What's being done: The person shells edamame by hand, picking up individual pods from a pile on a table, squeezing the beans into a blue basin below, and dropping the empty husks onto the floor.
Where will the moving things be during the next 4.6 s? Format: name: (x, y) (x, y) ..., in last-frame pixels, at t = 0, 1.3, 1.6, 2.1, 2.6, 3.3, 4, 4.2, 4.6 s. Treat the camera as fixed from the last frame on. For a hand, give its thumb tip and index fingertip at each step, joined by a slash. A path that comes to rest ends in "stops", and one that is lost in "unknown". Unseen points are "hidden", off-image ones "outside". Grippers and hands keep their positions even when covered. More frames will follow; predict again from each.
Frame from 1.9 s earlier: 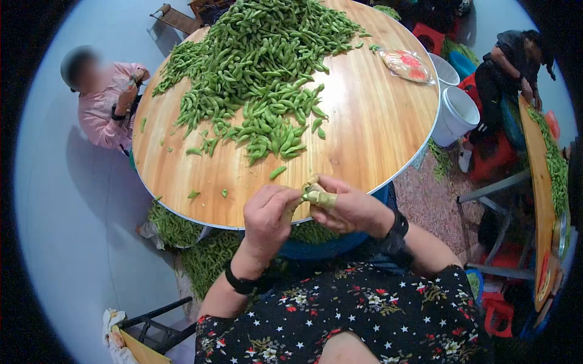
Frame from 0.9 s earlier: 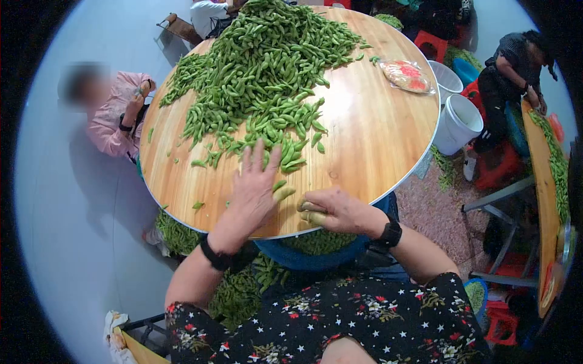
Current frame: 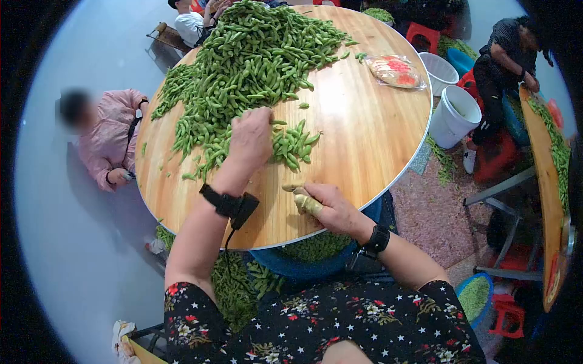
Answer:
small wooden-handled knife: (302, 193) (308, 235) (306, 234) (302, 203) (299, 200) (305, 232) (311, 208) (310, 212) (305, 222)
green edamame pod: (278, 122) (283, 210) (282, 204) (284, 202) (284, 213) (283, 209) (278, 230) (288, 222) hidden
left hand: (267, 130)/(270, 118) (272, 219)/(284, 204) (282, 219)/(274, 204) (274, 216)/(278, 200) (285, 223)/(279, 205) (282, 217)/(284, 212) (284, 229)/(282, 221) (291, 232)/(289, 222) (289, 243)/(283, 244)
right hand: (298, 197)/(287, 194) (291, 210)/(282, 213) (285, 211)/(283, 214) (290, 208)/(298, 198) (292, 209)/(295, 204) (303, 237)/(306, 231) (297, 213)/(295, 219) (293, 219)/(295, 218) (292, 233)/(302, 232)

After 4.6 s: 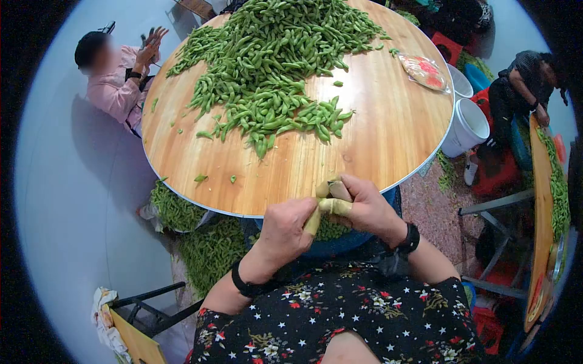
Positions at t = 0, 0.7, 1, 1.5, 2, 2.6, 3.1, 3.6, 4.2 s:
small wooden-handled knife: (340, 191) (334, 203) (327, 193) (329, 199) (336, 214) (327, 176) (311, 195) (323, 179) (339, 157)
green edamame pod: hidden (278, 147) (307, 172) (310, 178) (314, 184) (316, 178) (304, 203) hidden hidden
left hand: (319, 212)/(313, 213) (271, 159)/(267, 150) (300, 181)/(304, 165) (303, 203)/(318, 174) (307, 196)/(310, 178) (303, 194)/(312, 172) (294, 214)/(301, 195) (270, 155)/(271, 142) (302, 130)/(306, 120)
right hand: (326, 201)/(334, 202) (327, 195)/(319, 188) (321, 186)/(318, 194) (323, 193)/(319, 193) (321, 185)/(313, 189) (317, 182)/(320, 168) (314, 195)/(315, 192) (333, 228)/(328, 223) (334, 156)/(326, 141)

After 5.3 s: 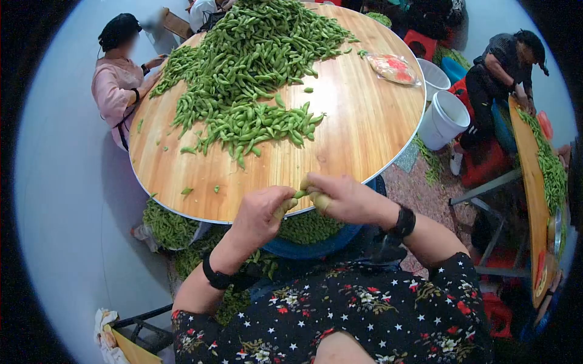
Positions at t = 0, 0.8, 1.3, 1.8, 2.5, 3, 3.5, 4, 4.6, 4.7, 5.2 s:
small wooden-handled knife: (312, 191) (314, 181) (318, 178) (324, 180) (332, 183) (311, 178) (315, 189) (328, 210) (312, 173) (309, 174) hidden
green edamame pod: (300, 194) (299, 186) (301, 188) (266, 243) hidden hidden hidden hidden hidden hidden hidden
green edamame pod: (280, 101) (280, 101) (280, 101) (280, 101) (289, 132) (298, 162) (301, 172) (304, 182) (298, 175) (298, 180) (297, 183)
left hand: (290, 203)/(292, 194) (294, 193)/(292, 193) (297, 196)/(293, 195) (266, 249)/(258, 239) (276, 101)/(278, 96) (289, 171)/(293, 158) (294, 184)/(297, 161) (294, 198)/(298, 176) (287, 188)/(294, 173) (286, 193)/(293, 174) (292, 196)/(295, 179)
right hand: (315, 193)/(311, 186) (303, 189)/(304, 188) (303, 188)/(300, 184) (317, 223)/(315, 217) (329, 186)/(319, 174) (307, 176)/(297, 181) (311, 185)/(304, 187) (311, 183)/(302, 190) (300, 181)/(308, 170) (301, 186)/(306, 174) (302, 184)/(300, 176)

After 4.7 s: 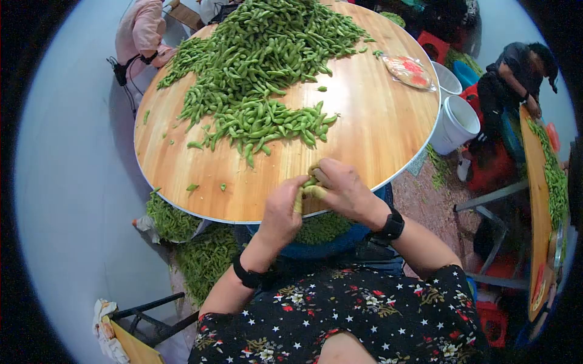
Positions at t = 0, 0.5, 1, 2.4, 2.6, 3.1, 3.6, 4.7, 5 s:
small wooden-handled knife: (321, 177) hidden hidden (333, 194) (330, 201) (338, 213) (335, 204) (317, 165) (333, 180)
green edamame pod: hidden hidden hidden (319, 178) (322, 188) (314, 179) (309, 174) (312, 167) (307, 164)
left hand: (296, 196)/(304, 177) (302, 199)/(306, 182) (226, 206)/(232, 191) (311, 191)/(315, 173) (308, 202)/(316, 180) (307, 194)/(305, 172) (300, 186)/(305, 177) (308, 178)/(308, 172) (311, 168)/(303, 158)
right hand: (312, 190)/(318, 177) (313, 187)/(311, 179) (335, 235)/(334, 232) (329, 190)/(320, 189) (324, 198)/(316, 197) (321, 187)/(313, 187) (320, 177)/(311, 180) (315, 172)/(313, 161) (316, 166)/(315, 167)

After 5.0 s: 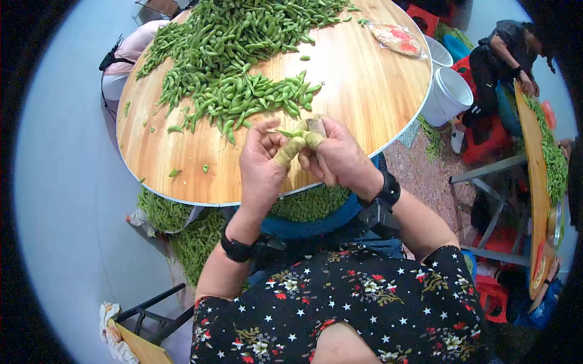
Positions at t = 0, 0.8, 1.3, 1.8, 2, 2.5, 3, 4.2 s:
small wooden-handled knife: (320, 150) (334, 159) (326, 174) hidden hidden hidden (306, 195) (327, 227)
green edamame pod: (290, 134) (305, 154) (291, 175) hidden hidden hidden hidden hidden
green edamame pod: hidden hidden hidden hidden hidden hidden (278, 182) (293, 199)
blue basin of shelled beans: (310, 204) (310, 204) (310, 204) (303, 203) (305, 208) (302, 243) stops
left hand: (294, 138)/(285, 128) (306, 163)/(301, 160) (290, 184)/(288, 176) (210, 254)/(200, 235) (222, 197)/(215, 176) (239, 101)/(238, 93) (277, 188)/(273, 176) (284, 200)/(294, 190)
right hand: (299, 135)/(299, 136) (316, 163)/(313, 155) (325, 184)/(325, 185) (312, 227)/(307, 227) (318, 245)/(315, 244) (342, 235)/(331, 229) (301, 198)/(284, 190) (304, 200)/(292, 203)

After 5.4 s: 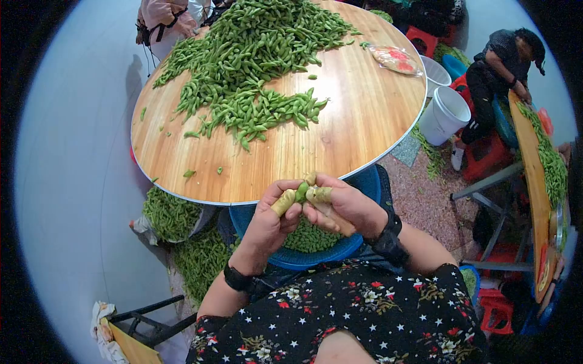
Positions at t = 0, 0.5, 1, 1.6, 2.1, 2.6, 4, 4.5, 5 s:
small wooden-handled knife: (331, 214) (315, 197) (323, 189) (330, 188) (331, 192) (330, 198) hidden (351, 183) (321, 195)
green edamame pod: (302, 192) (299, 190) (302, 195) (304, 198) (310, 206) (309, 211) hidden hidden hidden
green edamame pod: hidden hidden hidden hidden hidden hidden (312, 92) (322, 113) (306, 195)
bunch of edamame pods: (293, 107) (293, 107) (293, 107) (293, 107) (293, 107) (293, 107) (237, 122) (227, 150) (227, 150)
left hand: (293, 196)/(300, 184) (292, 205)/(295, 194) (299, 207)/(299, 195) (298, 209)/(299, 201) (304, 214)/(303, 208) (310, 219)/(308, 206) (266, 157)/(266, 139) (315, 117)/(312, 114) (297, 205)/(299, 194)
right hand: (311, 191)/(304, 195) (306, 201)/(308, 198) (308, 198)/(307, 194) (315, 196)/(309, 195) (316, 197)/(310, 195) (316, 212)/(314, 207) (324, 234)/(313, 237) (350, 181)/(335, 173) (317, 196)/(311, 197)

